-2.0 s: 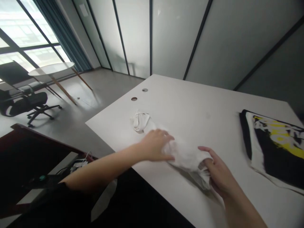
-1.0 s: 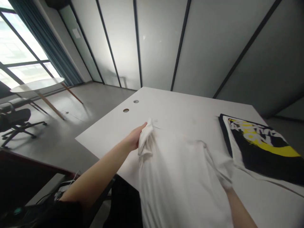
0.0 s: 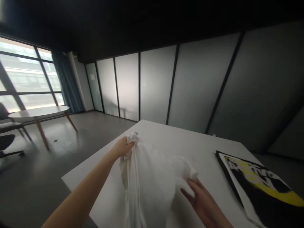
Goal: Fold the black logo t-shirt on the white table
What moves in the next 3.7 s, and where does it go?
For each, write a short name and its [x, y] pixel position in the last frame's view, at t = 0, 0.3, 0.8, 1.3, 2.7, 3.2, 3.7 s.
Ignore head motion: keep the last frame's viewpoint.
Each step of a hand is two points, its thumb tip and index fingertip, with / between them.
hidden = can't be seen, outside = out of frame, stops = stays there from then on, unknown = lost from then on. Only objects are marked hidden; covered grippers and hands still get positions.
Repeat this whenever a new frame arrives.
white t-shirt: [154, 184] [133, 187] [126, 166] [159, 166] stops
black t-shirt with yellow print: [264, 187] [264, 187] [264, 187] [275, 194] hidden [144, 162] [144, 162]
white long-sleeved shirt: [245, 201] [245, 201] [245, 201] [245, 201] [283, 201] [289, 203] outside
left hand: [134, 146]/[132, 144] [147, 175]/[142, 164] [134, 152]/[135, 148] [177, 187]/[177, 180] unknown
right hand: [186, 179]/[185, 176] [161, 225]/[159, 209] [233, 199]/[226, 184] [278, 185]/[265, 181] outside [271, 204]/[259, 198] outside/[243, 227]

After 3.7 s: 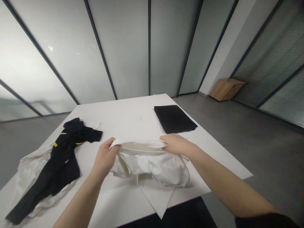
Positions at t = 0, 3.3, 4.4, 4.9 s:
white long-sleeved shirt: [150, 165] [48, 217] stops
plain black garment: [174, 118] hidden [111, 148] hidden
black Nike logo t-shirt: hidden hidden [155, 131] [143, 144]
left hand: [119, 144]/[118, 148] [107, 150]/[105, 145] [81, 137]/[82, 137] unknown

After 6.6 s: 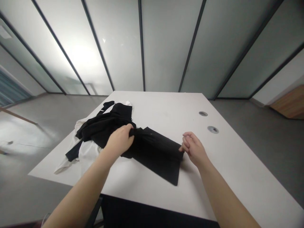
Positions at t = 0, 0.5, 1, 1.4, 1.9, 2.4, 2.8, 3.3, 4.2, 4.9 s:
black Nike logo t-shirt: [156, 154] [96, 123] [108, 140] [102, 132] [100, 135] [100, 135] [100, 135] [99, 135] [144, 160] [152, 151]
left hand: [131, 136]/[132, 133] [90, 71]/[77, 68] [119, 120]/[115, 120] [126, 107]/[120, 99] [148, 140]/[147, 133] [148, 141]/[147, 133] [148, 141]/[147, 133] [123, 126]/[121, 125] [148, 140]/[152, 137] [122, 125]/[124, 121]
right hand: [185, 136]/[183, 137] [178, 140]/[176, 139] [177, 140]/[174, 140] [176, 138]/[173, 138] [167, 146]/[167, 138] [165, 145]/[166, 137] [165, 144]/[166, 136] [165, 141]/[162, 141] [162, 142]/[159, 137] [184, 139]/[182, 134]

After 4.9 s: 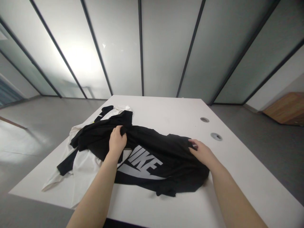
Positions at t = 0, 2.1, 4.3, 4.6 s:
black Nike logo t-shirt: [157, 161] [160, 169] [162, 167] [166, 187]
left hand: [123, 132]/[125, 128] [136, 132]/[134, 133] [132, 130]/[130, 130] [124, 136]/[125, 141]
right hand: [190, 147]/[187, 141] [187, 140]/[182, 139] [189, 139]/[184, 140] [190, 147]/[183, 148]

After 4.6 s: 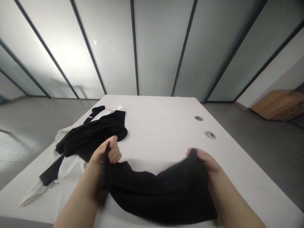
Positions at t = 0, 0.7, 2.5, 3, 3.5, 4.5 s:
black Nike logo t-shirt: [159, 193] [153, 169] [153, 176] [163, 173] [166, 180] [164, 181]
left hand: [114, 140]/[115, 145] [113, 129]/[114, 127] [121, 134]/[120, 134] [113, 134]/[110, 131] [141, 148]/[142, 150] [133, 147]/[132, 151]
right hand: [184, 148]/[177, 149] [186, 139]/[180, 137] [176, 145]/[177, 145] [196, 139]/[202, 135] [181, 148]/[183, 139] [189, 147]/[192, 145]

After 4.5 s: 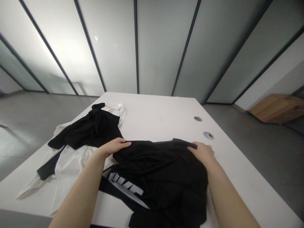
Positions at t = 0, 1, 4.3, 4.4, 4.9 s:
black Nike logo t-shirt: [161, 179] [156, 186] [152, 173] [153, 158] [152, 158]
right hand: [188, 146]/[190, 145] [207, 165]/[196, 163] [184, 135]/[178, 136] [183, 136]/[177, 136] [183, 141]/[180, 140]

